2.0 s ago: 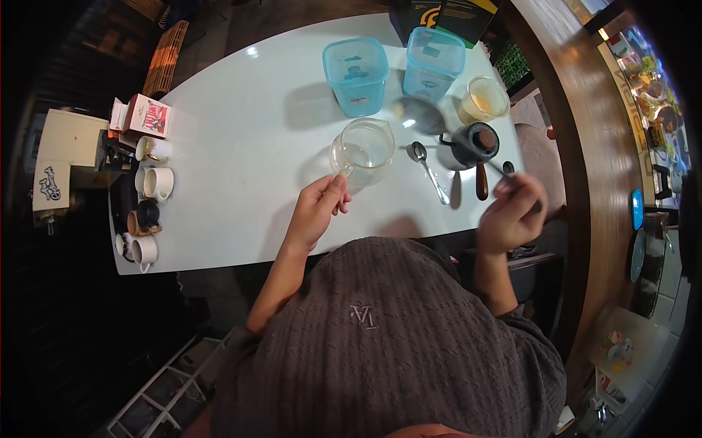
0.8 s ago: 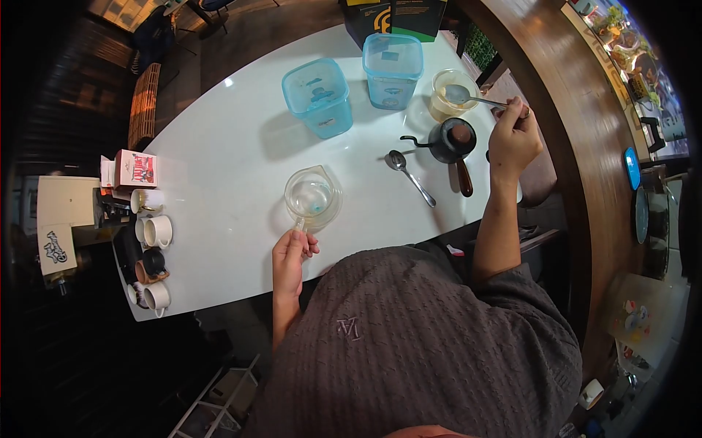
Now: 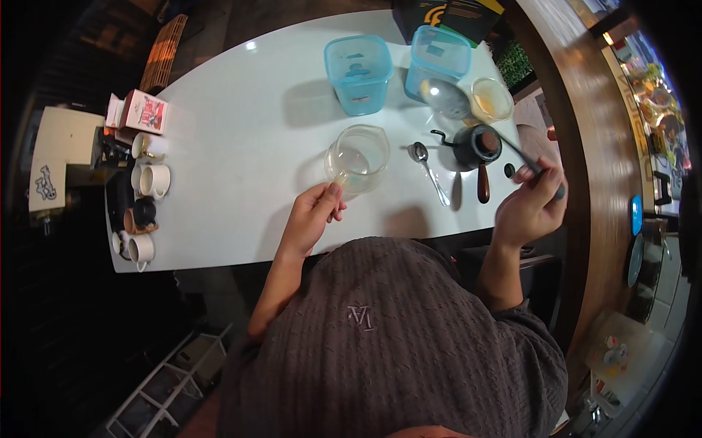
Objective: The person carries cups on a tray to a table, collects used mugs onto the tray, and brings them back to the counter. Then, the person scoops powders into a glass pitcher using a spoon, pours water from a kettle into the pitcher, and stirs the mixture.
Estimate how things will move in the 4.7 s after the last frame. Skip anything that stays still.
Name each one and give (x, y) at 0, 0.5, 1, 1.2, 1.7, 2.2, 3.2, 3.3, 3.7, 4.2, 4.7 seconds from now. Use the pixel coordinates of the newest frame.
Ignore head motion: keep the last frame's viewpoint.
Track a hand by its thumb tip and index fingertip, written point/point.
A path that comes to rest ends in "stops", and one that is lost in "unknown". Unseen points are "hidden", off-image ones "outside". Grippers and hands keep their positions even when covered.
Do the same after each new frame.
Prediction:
clear glass pitcher: (358, 159) (332, 175) (289, 210) (285, 213) (278, 206) (301, 165) (242, 194) (239, 194) (237, 191) (242, 192) (248, 191)
large long-handled metal spoon: (486, 129) (421, 73) (358, 74) (359, 73) (393, 55) (356, 134) (344, 71) (343, 73) (356, 74) (359, 72) (373, 63)
left hand: (332, 183)/(337, 206) (311, 211)/(320, 225) (277, 248)/(288, 262) (273, 251)/(286, 262) (263, 239)/(274, 255) (280, 197)/(287, 217) (228, 238)/(239, 247) (225, 237)/(236, 245) (221, 232)/(230, 245) (224, 232)/(234, 243) (231, 226)/(239, 241)
right hand: (556, 172)/(538, 159) (470, 104)/(466, 92) (368, 55)/(372, 60) (371, 50)/(377, 61) (438, 40)/(429, 50) (429, 166)/(419, 158) (355, 57)/(361, 57) (354, 57)/(359, 58) (370, 57)/(376, 62) (386, 54)/(390, 63) (413, 56)/(412, 59)

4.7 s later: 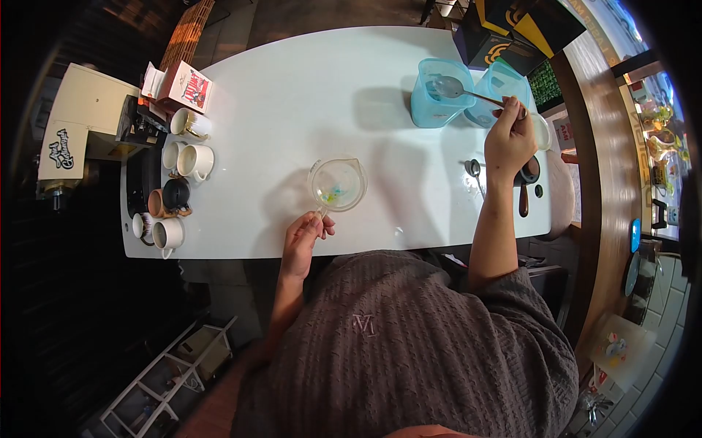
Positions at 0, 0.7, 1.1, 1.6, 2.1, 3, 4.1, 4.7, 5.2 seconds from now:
clear glass pitcher: (337, 185) (344, 181) (345, 181) (343, 186) (348, 184) (350, 181) (350, 173) (334, 192) (402, 188)
large long-handled metal spoon: (476, 95) (466, 97) (467, 93) (464, 100) (467, 93) (477, 92) (478, 105) (453, 99) (471, 97)
left hand: (315, 218)/(320, 234) (322, 213)/(327, 230) (322, 212)/(328, 229) (321, 217)/(327, 234) (325, 214)/(330, 232) (326, 212)/(331, 230) (329, 208)/(335, 223) (312, 226)/(325, 229) (375, 211)/(382, 220)
right hand: (513, 101)/(505, 99) (497, 91)/(490, 97) (500, 90)/(494, 92) (496, 90)/(487, 98) (501, 88)/(494, 92) (523, 90)/(509, 95) (521, 154)/(513, 141) (460, 87)/(463, 93) (541, 181)/(551, 184)

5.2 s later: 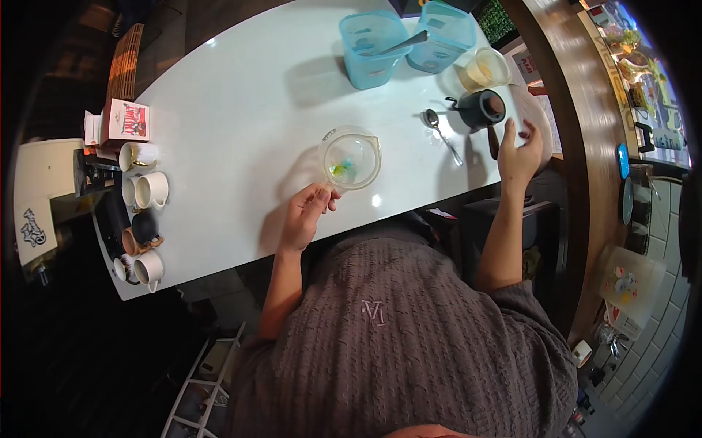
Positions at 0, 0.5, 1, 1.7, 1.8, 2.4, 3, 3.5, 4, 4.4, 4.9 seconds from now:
clear glass pitcher: (350, 159) (399, 155) (394, 158) (412, 152) (412, 152) (415, 157) (409, 158) (407, 166) (414, 166) (400, 169) (403, 178)
black gooseneck kettle with wooden handle: (482, 109) (494, 114) (498, 124) (496, 129) (496, 129) (495, 132) (497, 131) (493, 128) (496, 128) (499, 132) (499, 137)
left hand: (325, 192)/(338, 198) (373, 179)/(385, 183) (374, 184)/(384, 186) (388, 182)/(403, 184) (389, 182)/(403, 184) (391, 185)/(405, 189) (389, 184)/(400, 192) (388, 192)/(399, 201) (391, 190)/(401, 202) (378, 194)/(387, 202) (382, 199)/(389, 209)
right hand: (508, 117)/(520, 118) (494, 130)/(481, 139) (507, 142)/(492, 151) (507, 152)/(493, 157) (507, 153)/(493, 157) (507, 155)/(492, 155) (507, 154)/(494, 153) (504, 150)/(491, 152) (506, 152)/(493, 154) (508, 154)/(494, 154) (508, 158)/(494, 157)

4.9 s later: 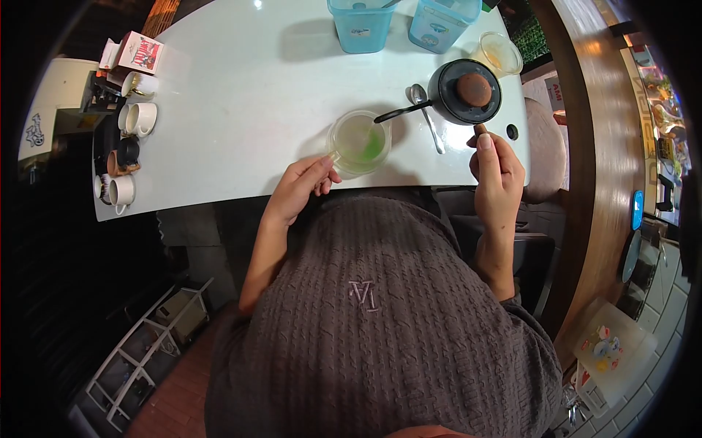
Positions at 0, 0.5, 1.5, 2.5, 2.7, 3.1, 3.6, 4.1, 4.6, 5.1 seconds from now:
clear glass pitcher: (359, 142) (357, 143) (360, 146) (366, 135) (357, 128) (366, 131) (377, 127) (371, 117) stops
black gooseneck kettle with wooden handle: (464, 93) (458, 97) (457, 98) (458, 89) (459, 88) (461, 89) (466, 95) (497, 116) stops
left hand: (327, 159)/(336, 175) (322, 160)/(334, 177) (323, 163)/(336, 177) (331, 153)/(341, 168) (328, 146)/(338, 161) (332, 146)/(343, 162) (346, 139)/(358, 158) (339, 132)/(354, 152) (337, 130)/(350, 152) (337, 125)/(344, 150)
right hand: (484, 136)/(470, 136) (480, 142)/(465, 140) (478, 142)/(463, 145) (476, 134)/(465, 130) (477, 132)/(466, 129) (477, 132)/(466, 130) (486, 134)/(466, 137) (508, 141)/(493, 138) (508, 136)/(495, 133) (464, 147)/(471, 149)

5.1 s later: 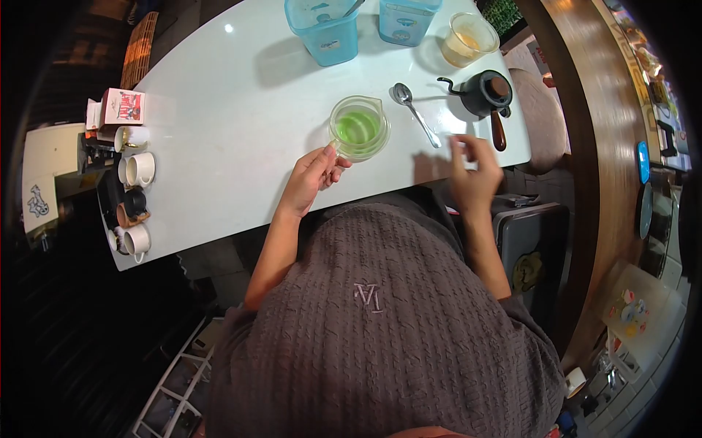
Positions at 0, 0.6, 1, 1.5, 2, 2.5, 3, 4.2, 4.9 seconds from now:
small metal spoon: (417, 114) (431, 106) (370, 116) (341, 121) (343, 113) (347, 113) (345, 115) (352, 113) (362, 133)
left hand: (327, 144)/(340, 166) (327, 154)/(334, 160) (320, 160)/(325, 155) (317, 159)/(322, 155) (316, 158)/(324, 153) (324, 161)/(329, 156) (325, 166)/(327, 155) (326, 168)/(326, 157) (321, 175)/(321, 164)
right hand: (456, 140)/(464, 139) (454, 121)/(460, 120) (399, 110)/(397, 104) (355, 122)/(355, 115) (357, 115)/(352, 108) (358, 115)/(356, 112) (356, 118)/(353, 113) (360, 119)/(354, 116) (360, 129)/(353, 127)

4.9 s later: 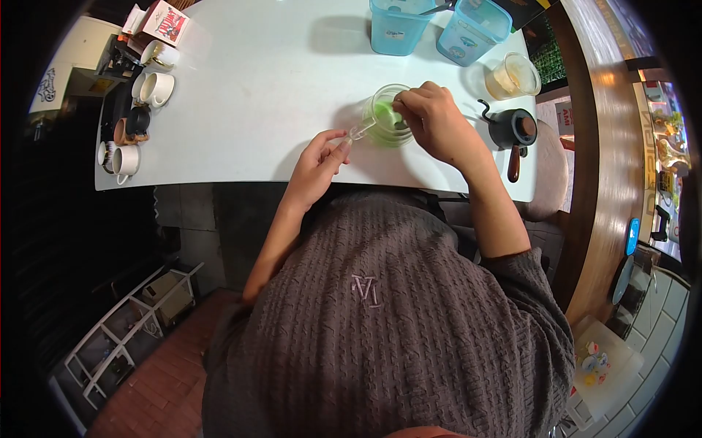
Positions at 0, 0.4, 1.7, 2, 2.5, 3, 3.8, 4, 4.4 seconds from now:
large long-handled metal spoon: (431, 11) (431, 11) (431, 11) (431, 11) (420, 10) (416, 8) (469, 1) (496, 42) (482, 106)
small metal spoon: (400, 120) (396, 124) (407, 108) (409, 103) stops
left hand: (348, 145)/(348, 137) (347, 146)/(347, 139) (345, 142)/(346, 135) (342, 138)/(344, 131) (330, 125)/(335, 121) (331, 121)/(337, 118) (334, 128)/(339, 126) (342, 131)/(347, 130) (343, 131)/(347, 130)
right hand: (402, 116)/(396, 111) (401, 116)/(396, 111) (416, 90)/(412, 75) (430, 42)/(448, 26) outside/(432, 6) outside/(432, 9) (527, 13)/(513, 10) (566, 66)/(549, 57) (551, 136)/(535, 124)

